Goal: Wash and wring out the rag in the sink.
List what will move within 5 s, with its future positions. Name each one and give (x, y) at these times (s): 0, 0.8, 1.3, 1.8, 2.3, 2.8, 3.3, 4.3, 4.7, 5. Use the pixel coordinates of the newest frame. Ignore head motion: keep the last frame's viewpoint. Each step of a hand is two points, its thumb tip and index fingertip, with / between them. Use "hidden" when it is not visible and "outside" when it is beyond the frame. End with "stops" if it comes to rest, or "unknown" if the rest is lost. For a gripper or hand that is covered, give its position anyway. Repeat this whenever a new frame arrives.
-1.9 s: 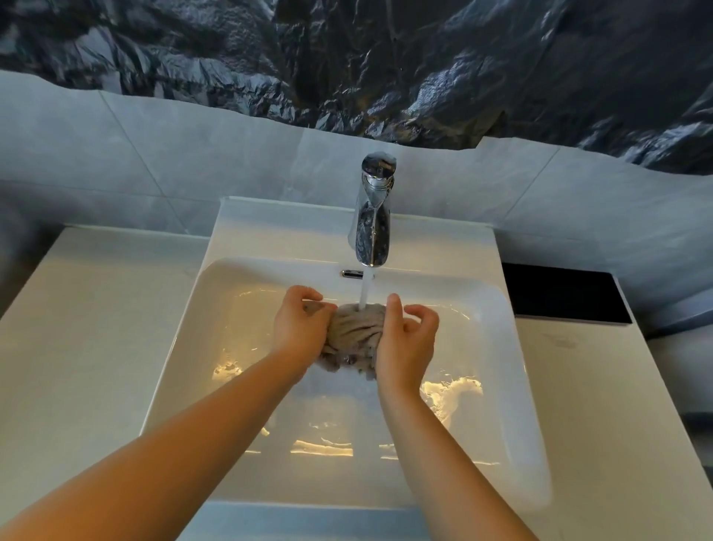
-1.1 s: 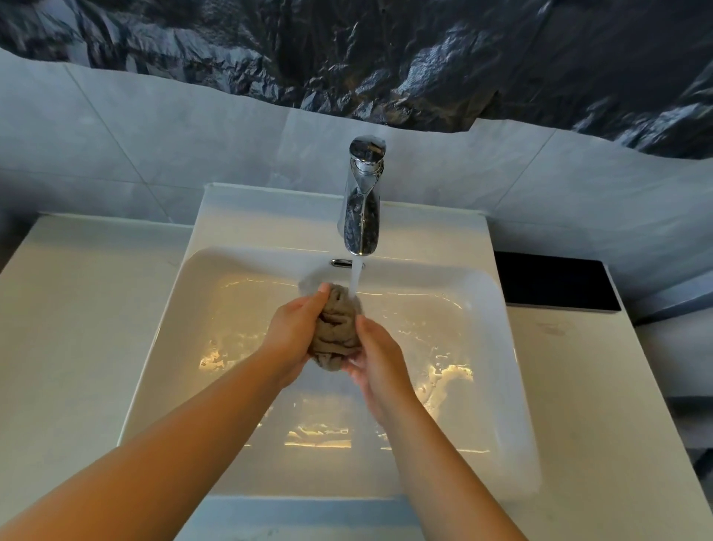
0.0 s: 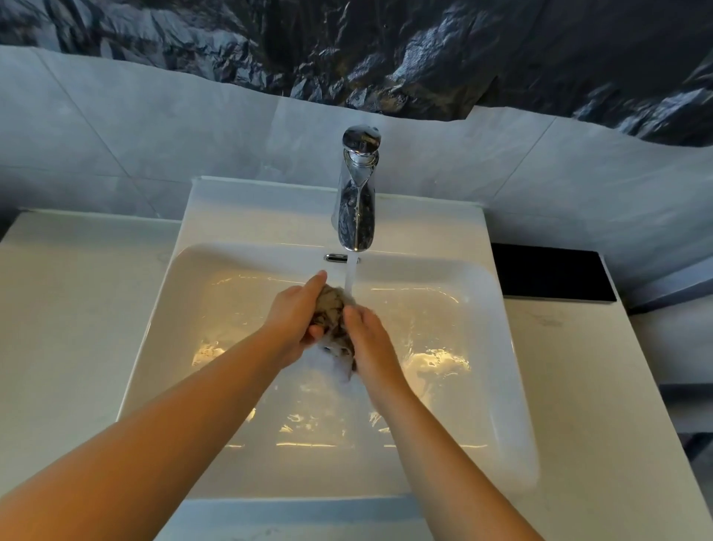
gray rag: (333, 326) (343, 328) (340, 323) (341, 330) (329, 326) (271, 343) (257, 357) (326, 383) (289, 399) (308, 393)
chrome faucet lever: (361, 139) (361, 139) (361, 139) (361, 139) (361, 139) (352, 158) stops
left hand: (328, 271)/(332, 299) (328, 282)/(348, 299) (327, 278)/(327, 294) (322, 280)/(343, 304) (308, 306)/(297, 307) (273, 299)/(255, 304) (262, 271)/(249, 296) (301, 340)/(305, 348) (259, 342)/(240, 339) (224, 350)/(212, 357)
right hand: (347, 303)/(339, 308) (356, 269)/(342, 285) (357, 284)/(346, 293) (348, 288)/(332, 299) (403, 214)/(417, 179) (334, 224)/(350, 163) (293, 381)/(292, 379) (349, 344)/(345, 320) (402, 357)/(418, 368) (418, 348)/(409, 331)

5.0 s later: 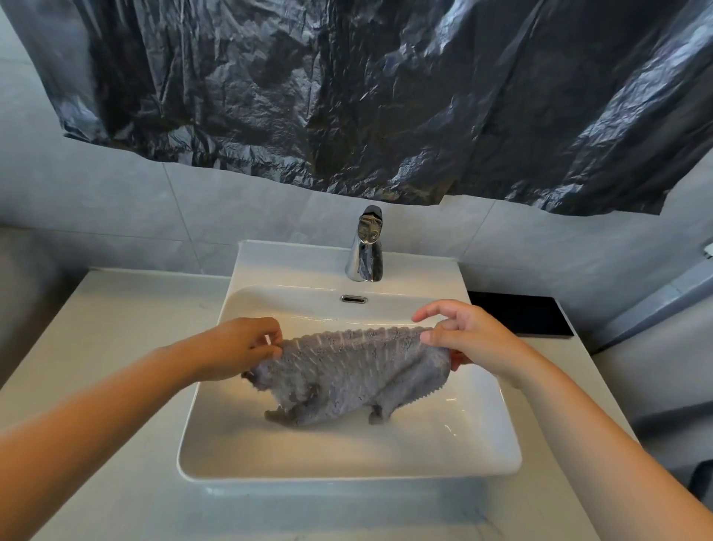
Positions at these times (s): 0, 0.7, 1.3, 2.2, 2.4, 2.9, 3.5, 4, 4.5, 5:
gray rag: (348, 374) (339, 358) (336, 376) (349, 310) (360, 300) (354, 346) (343, 298) (338, 291) (340, 315) (330, 325)
left hand: (284, 351)/(278, 354) (301, 316)/(300, 305) (357, 332)/(357, 338) (293, 273)/(297, 274) (301, 270)/(316, 254) (340, 269)/(343, 265) (340, 243)/(344, 231) (277, 295)/(274, 282) (362, 360)/(332, 275) (347, 347)/(365, 344)
right hand: (420, 335)/(413, 325) (401, 364)/(391, 349) (369, 324)/(359, 317) (402, 285)/(405, 284) (409, 277)/(407, 266) (363, 276)/(366, 289) (335, 338)/(365, 288) (333, 306)/(344, 261) (304, 279)/(319, 256) (361, 270)/(354, 282)

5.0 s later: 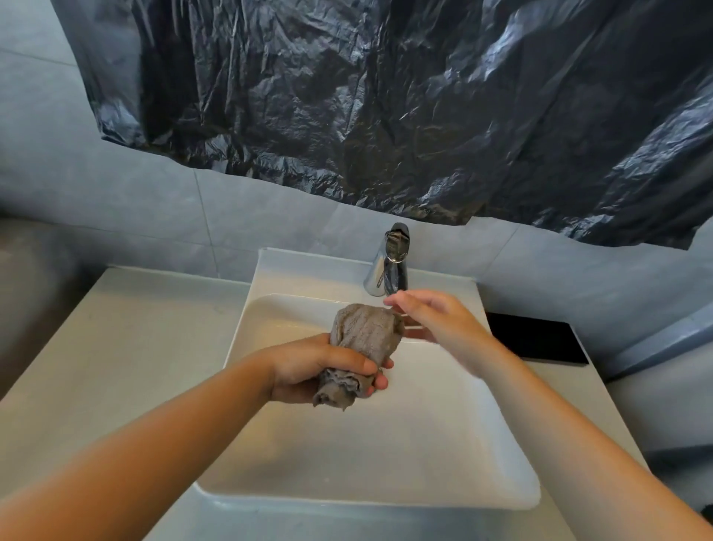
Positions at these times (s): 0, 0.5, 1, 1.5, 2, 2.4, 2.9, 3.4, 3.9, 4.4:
gray rag: (360, 346) (390, 354) (401, 353) (403, 363) (406, 353) (397, 356) (399, 349) (402, 341) (407, 339) (403, 332)
left hand: (378, 371)/(394, 367) (396, 385)/(387, 375) (418, 368)/(413, 372) (414, 407)/(402, 396) (399, 363)/(387, 353) (413, 355)/(414, 384) (394, 370)/(385, 366) (401, 354)/(391, 347) (420, 353)/(416, 373) (399, 352)/(386, 349)
right hand: (394, 291)/(383, 302) (405, 297)/(406, 339) (440, 311)/(419, 314) (440, 314)/(415, 342) (412, 326)/(423, 355) (437, 322)/(414, 310) (413, 311)/(408, 348) (411, 309)/(415, 339) (442, 308)/(416, 302) (420, 303)/(409, 327)

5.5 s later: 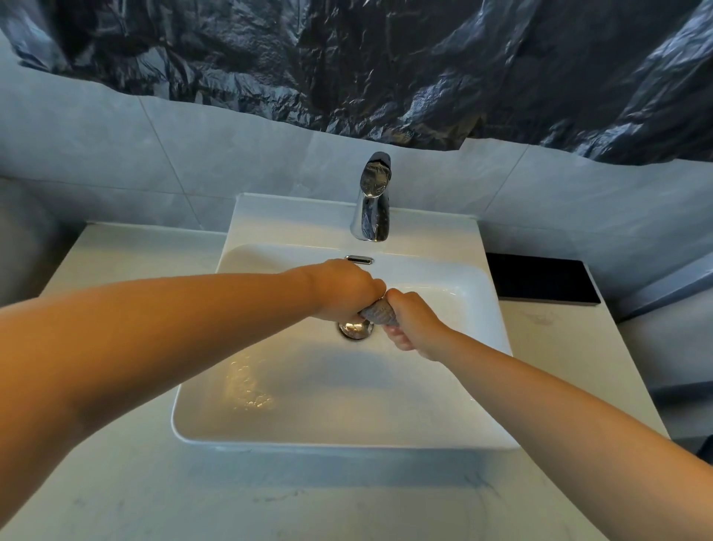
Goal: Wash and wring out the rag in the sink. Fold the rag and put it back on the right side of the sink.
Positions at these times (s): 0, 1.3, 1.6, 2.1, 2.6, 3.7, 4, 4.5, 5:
gray rag: (378, 311) (346, 333) (320, 367) (458, 454) (688, 531) (682, 406) outside outside (667, 320)
left hand: (367, 312)/(371, 292) (336, 341)/(333, 334) (288, 319)/(314, 348) (433, 423)/(444, 408) (705, 490)/(675, 490) (618, 406)/(631, 370) (698, 371)/(654, 369) outside/(690, 396) (645, 301)/(649, 313)
right hand: (389, 303)/(391, 319) (379, 303)/(363, 319) (374, 367)/(372, 326) (519, 451)/(497, 394) outside (709, 404)/outside outside outside (690, 318)/(687, 300)

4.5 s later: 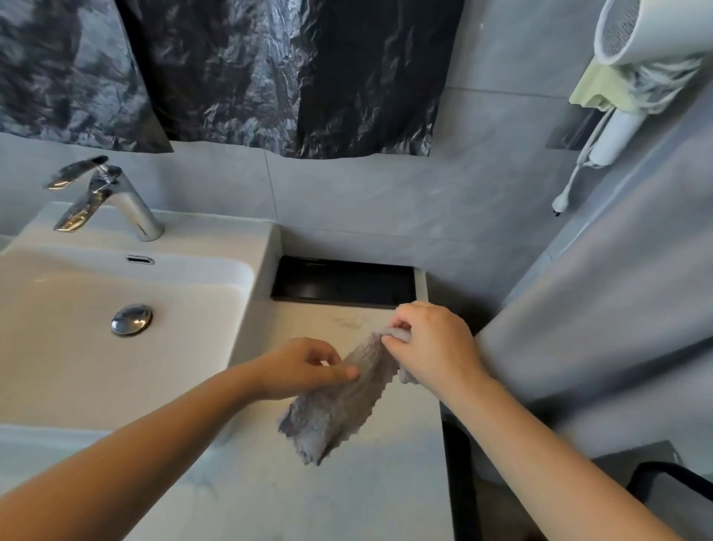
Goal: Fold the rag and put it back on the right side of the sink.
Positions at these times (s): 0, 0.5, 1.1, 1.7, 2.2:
gray rag: (345, 396) (349, 309) (355, 276) (372, 284) (379, 281)
left hand: (357, 370)/(341, 384) (327, 290)/(348, 304) (341, 261)/(360, 267) (344, 268)/(348, 284) (359, 267)/(353, 279)
right hand: (384, 328)/(389, 334) (360, 305)/(370, 289) (366, 280)/(363, 292) (390, 280)/(394, 276) (397, 277)/(407, 269)

